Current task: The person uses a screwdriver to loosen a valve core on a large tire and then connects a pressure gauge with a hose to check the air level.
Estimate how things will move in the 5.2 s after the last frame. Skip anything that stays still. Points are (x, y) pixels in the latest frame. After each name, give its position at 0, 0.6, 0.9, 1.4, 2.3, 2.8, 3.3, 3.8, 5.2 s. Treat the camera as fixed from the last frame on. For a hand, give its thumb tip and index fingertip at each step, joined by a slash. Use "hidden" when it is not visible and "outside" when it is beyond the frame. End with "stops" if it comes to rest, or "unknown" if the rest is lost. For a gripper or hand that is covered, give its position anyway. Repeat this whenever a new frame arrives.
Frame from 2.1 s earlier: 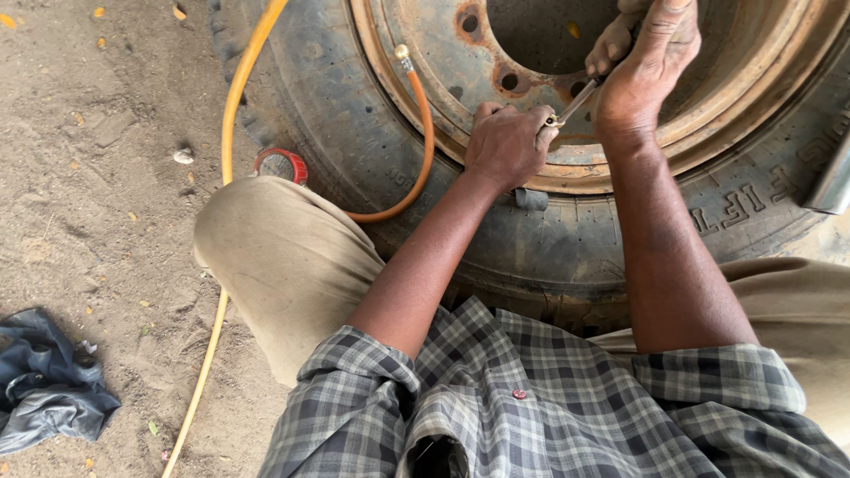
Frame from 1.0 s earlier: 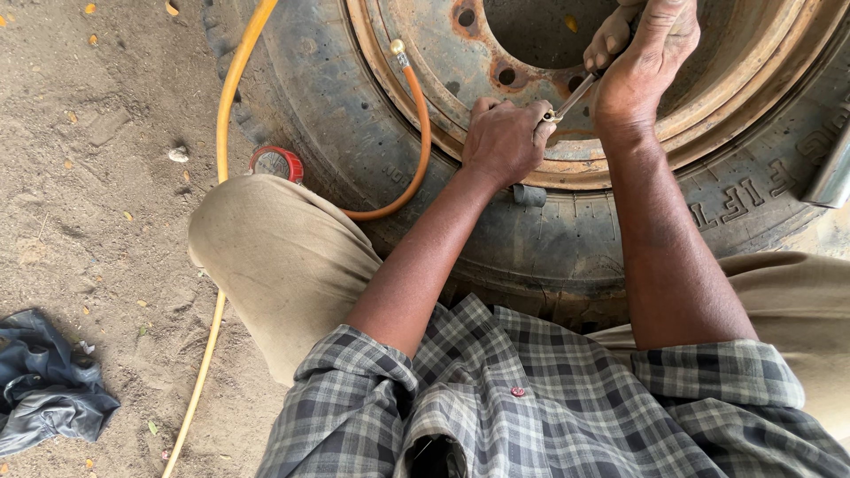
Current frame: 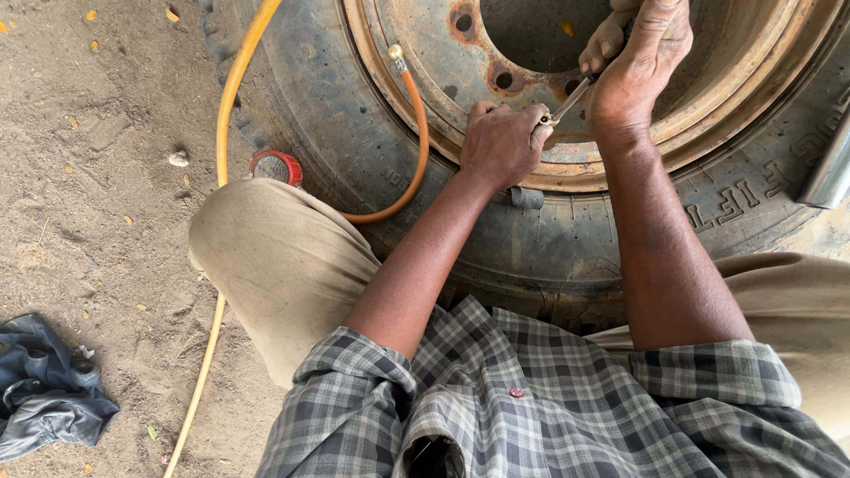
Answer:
metal air inflator wand with black grip and yellow hose: (582, 88) (581, 88) (581, 88) (581, 88) (582, 87) (582, 88) (582, 87) (584, 85) (438, 186)
red pressure gauge with orange hose: (275, 169) (275, 169) (275, 169) (275, 169) (275, 169) (275, 169) (275, 169) (275, 169) (285, 191)
left hand: (547, 126)/(542, 115) (546, 126)/(542, 118) (548, 126)/(542, 117) (548, 127)/(542, 117) (547, 127)/(542, 118) (549, 125)/(542, 115) (548, 125)/(541, 115) (549, 125)/(542, 116) (388, 122)/(377, 121)
right hand: (672, 0)/(617, 19) (674, 2)/(620, 21) (671, 3)/(618, 21) (671, 3)/(617, 21) (672, 3)/(618, 21) (671, 3)/(617, 20) outside/(617, 19) outside/(619, 19) (444, 191)/(465, 187)

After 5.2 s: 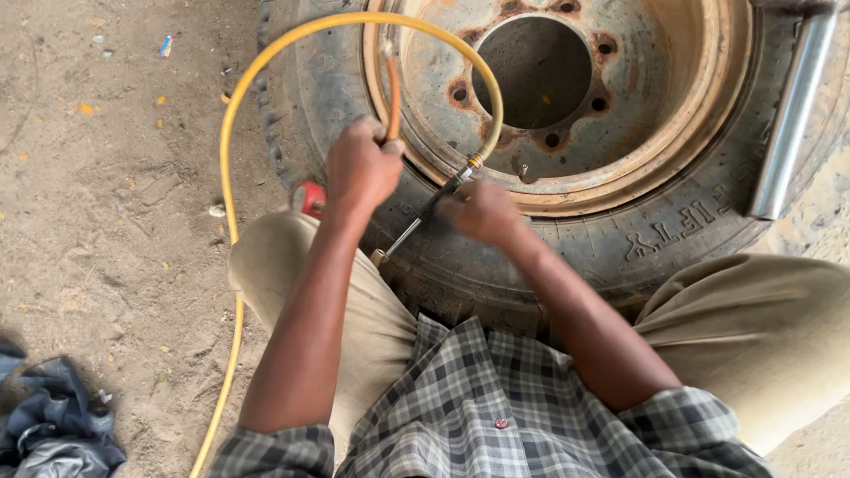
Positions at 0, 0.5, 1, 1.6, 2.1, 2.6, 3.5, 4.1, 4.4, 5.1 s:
metal air inflator wand with black grip and yellow hose: (438, 200) (444, 201) (444, 201) (444, 201) (444, 201) (444, 201) (444, 201) (444, 201) (438, 215) (542, 180)
red pressure gauge with orange hose: (311, 199) (375, 185) (399, 246) (506, 239) (514, 234) (524, 249) (499, 262) (496, 257) (363, 268) (284, 201)
left hand: (399, 143)/(389, 144) (514, 234)/(509, 223) (352, 230)/(410, 195) (476, 192)/(510, 211) (485, 194)/(515, 207) (480, 196)/(513, 210) (462, 212)/(495, 228) (461, 210)/(494, 226) (313, 226)/(357, 235) (264, 132)/(295, 170)
right hand: (444, 205)/(460, 203) (538, 95)/(532, 103) (660, 109)/(631, 109) (580, 143)/(579, 139) (540, 161)/(539, 154) (541, 164)/(547, 164) (527, 165)/(525, 159) (527, 167)/(529, 162) (524, 124)/(524, 124) (541, 21)/(527, 45)

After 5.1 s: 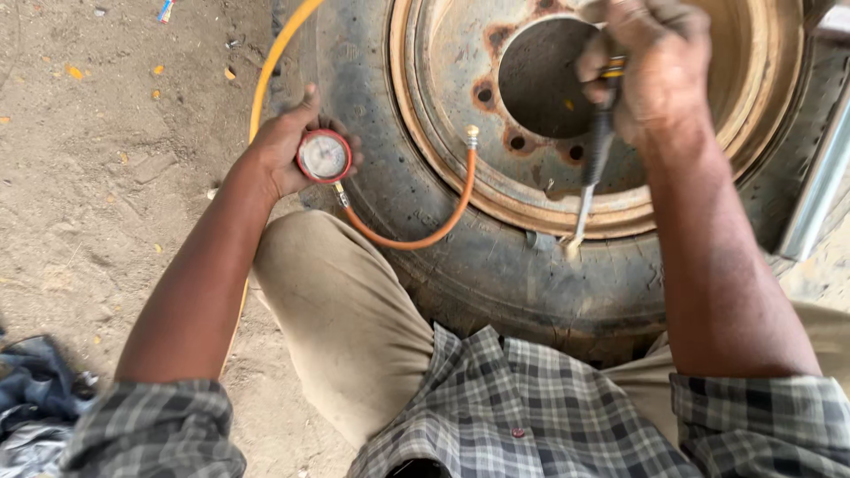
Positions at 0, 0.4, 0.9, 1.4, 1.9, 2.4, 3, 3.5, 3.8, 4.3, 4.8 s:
metal air inflator wand with black grip and yellow hose: (596, 153) (636, 105) (641, 111) (627, 101) (606, 95) (604, 88) (583, 137) (599, 119) stops
red pressure gauge with orange hose: (324, 157) (337, 141) (330, 121) stops
left hand: (310, 85)/(336, 127) (356, 103)/(347, 108) (487, 153)/(468, 103) (628, 137)/(603, 149) (616, 115)/(586, 150) (606, 109)/(577, 150) (572, 177)/(563, 149) (560, 190)/(543, 146) stops
right hand: outside/(596, 12) outside/(710, 6) outside/(716, 16) outside/(708, 14) (672, 2)/(659, 24) outside/(637, 5) (662, 62)/(633, 56) (689, 31)/(660, 21) (695, 35)/(661, 35) (689, 24)/(660, 17) (689, 35)/(655, 48)

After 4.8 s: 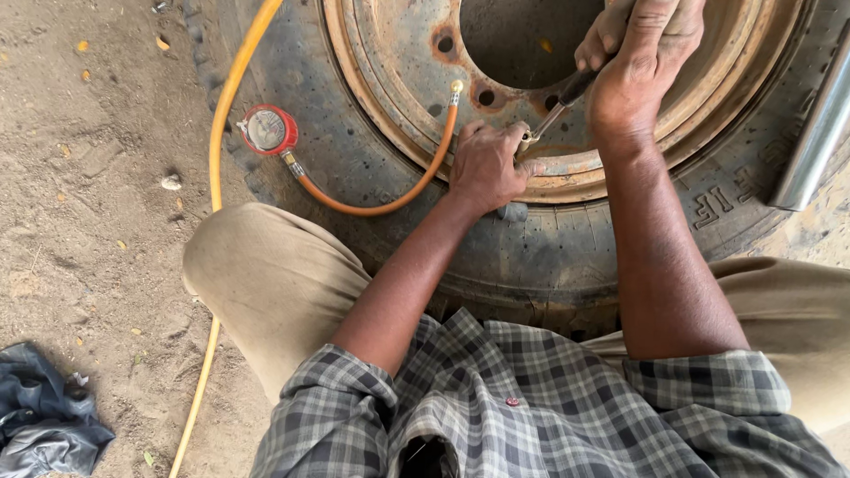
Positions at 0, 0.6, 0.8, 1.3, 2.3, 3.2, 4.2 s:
right hand: outside/(628, 14) outside/(623, 37) (662, 2)/(624, 29) outside outside/(631, 11) outside/(639, 2) outside/(629, 22)

